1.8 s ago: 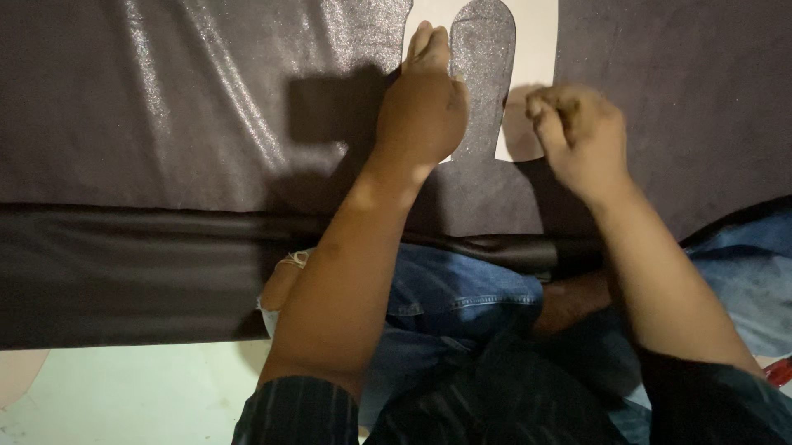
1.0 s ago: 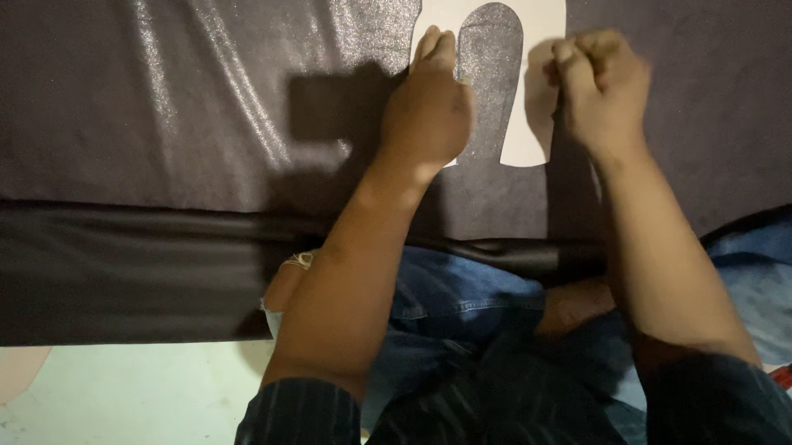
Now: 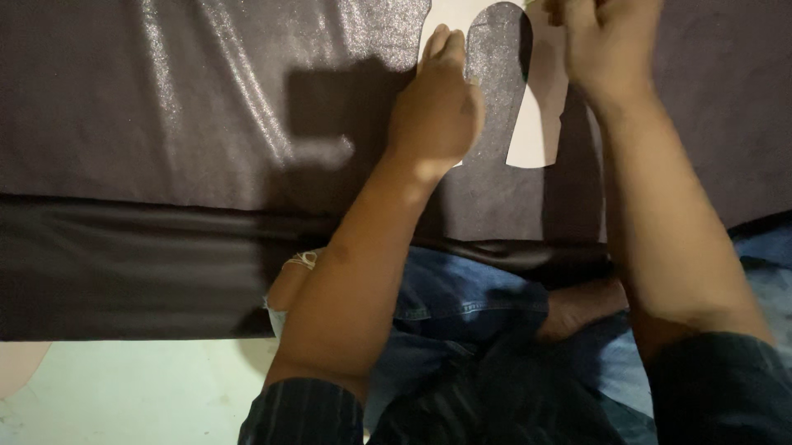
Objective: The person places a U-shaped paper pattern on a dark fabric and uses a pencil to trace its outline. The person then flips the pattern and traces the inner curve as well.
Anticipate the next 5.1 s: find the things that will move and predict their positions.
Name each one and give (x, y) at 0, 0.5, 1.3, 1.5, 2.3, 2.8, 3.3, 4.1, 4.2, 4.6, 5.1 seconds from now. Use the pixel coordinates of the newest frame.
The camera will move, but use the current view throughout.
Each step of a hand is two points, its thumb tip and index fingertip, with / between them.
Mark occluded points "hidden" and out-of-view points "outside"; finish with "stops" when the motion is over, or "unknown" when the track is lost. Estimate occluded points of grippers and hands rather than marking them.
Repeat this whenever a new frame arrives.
pink U-shaped paper pattern marked 38: (548, 37) (542, 40) (529, 121) (534, 69) (531, 92) (544, 37) (542, 38) (540, 41) (539, 41) (536, 52) (532, 53)
thin yellow tracing pencil: (547, 6) (543, 8) (483, 15) (524, 6) (487, 53) (467, 79) (467, 84) (466, 80) (463, 65) (460, 158) (457, 175)
left hand: (464, 90)/(447, 36) (462, 88)/(445, 34) (464, 86)/(447, 34) (461, 90)/(445, 36) (456, 89)/(445, 38) (444, 80)/(448, 31) stops
right hand: outside outside/(547, 12) (499, 4)/(481, 15) outside outside/(520, 17) (480, 85)/(477, 79) (483, 98)/(478, 92) (479, 94)/(477, 88) (479, 84)/(476, 78) (472, 176)/(467, 169) (471, 185)/(468, 177)

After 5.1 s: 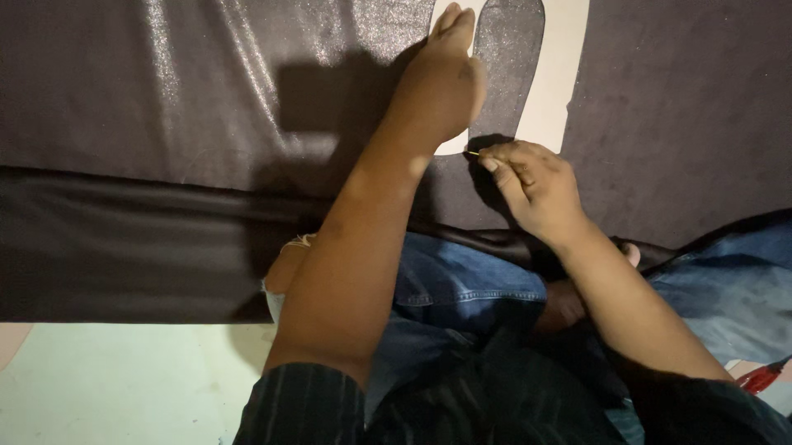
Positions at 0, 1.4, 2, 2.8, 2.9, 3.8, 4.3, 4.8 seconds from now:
pink U-shaped paper pattern marked 38: (564, 27) (559, 35) (555, 39) (551, 43) (551, 45) (546, 48) stops
thin yellow tracing pencil: (478, 155) (441, 163) (441, 168) (459, 166) (444, 168) (464, 158) (477, 93) (466, 138)
left hand: (467, 57)/(465, 10) (465, 65)/(460, 20) (464, 66)/(459, 17) (463, 68)/(458, 24) (463, 68)/(457, 23) (459, 74)/(453, 28) stops
right hand: (492, 166)/(488, 158) (451, 175)/(447, 166) (446, 181)/(446, 172) (466, 179)/(467, 173) (451, 180)/(450, 173) (466, 164)/(469, 160) (480, 100)/(479, 92) (477, 144)/(476, 138)

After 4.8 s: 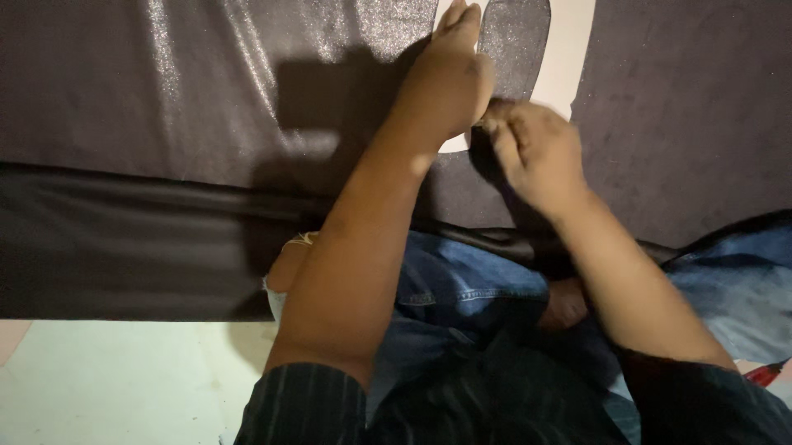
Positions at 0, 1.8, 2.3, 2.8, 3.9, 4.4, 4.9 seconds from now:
pink U-shaped paper pattern marked 38: (570, 27) (570, 14) (563, 22) (564, 31) (572, 50) (547, 118) (578, 54)
thin yellow tracing pencil: (485, 120) (441, 49) hidden hidden (539, 148) hidden hidden
left hand: (476, 54)/(472, 3) (510, 139)/(502, 136) (492, 126)/(517, 53) (487, 135)/(528, 73) (485, 104)/(473, 37) (490, 107)/(466, 49) (453, 96)/(416, 60)
right hand: (497, 127)/(496, 121) (457, 40)/(450, 33) unknown

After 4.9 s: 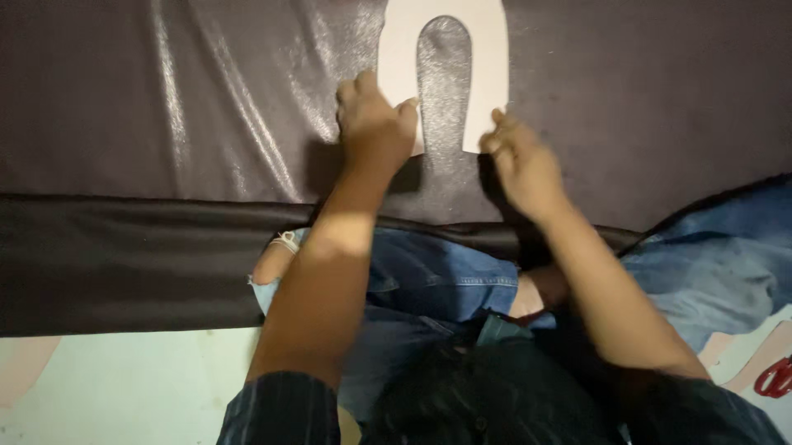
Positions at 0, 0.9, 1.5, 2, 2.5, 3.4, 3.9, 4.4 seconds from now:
pink U-shaped paper pattern marked 38: (489, 49) (509, 209) (526, 215) (521, 204) (509, 162) (300, 11) hidden hidden
left hand: (405, 104)/(370, 79) (367, 146)/(384, 141) (693, 400)/(705, 379) unknown
right hand: (495, 138)/(491, 134) (543, 175)/(503, 186) (509, 185)/(502, 156) (497, 180)/(497, 141) (484, 166)/(477, 148) (458, 154)/(445, 148) (454, 149)/(444, 151) (452, 149)/(442, 150)

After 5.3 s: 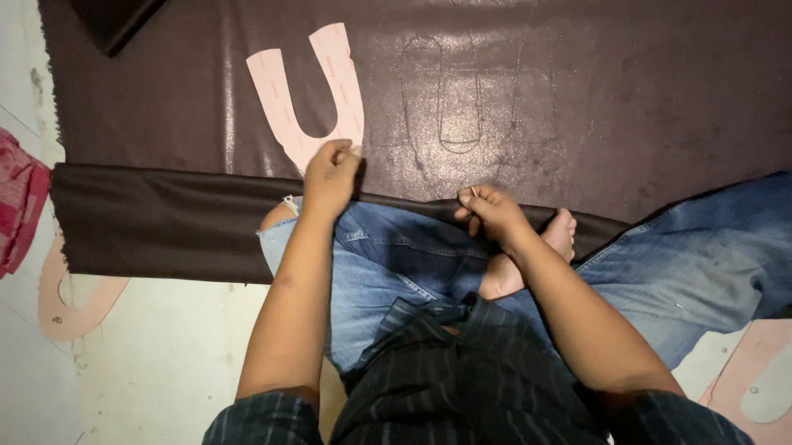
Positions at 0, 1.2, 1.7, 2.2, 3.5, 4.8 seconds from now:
thin yellow tracing pencil: (474, 193) (476, 183) (472, 183) (503, 193) (466, 183) (478, 178)
left hand: (355, 150)/(350, 141) (436, 185)/(443, 186) (446, 192)/(442, 192) (463, 168)/(476, 164) (448, 168)/(443, 162) (445, 193)/(448, 192)
right hand: (463, 195)/(458, 198) (475, 185)/(463, 179) (468, 184)/(457, 183) (486, 186)/(481, 172) (469, 192)/(463, 193) (463, 179)/(450, 182)

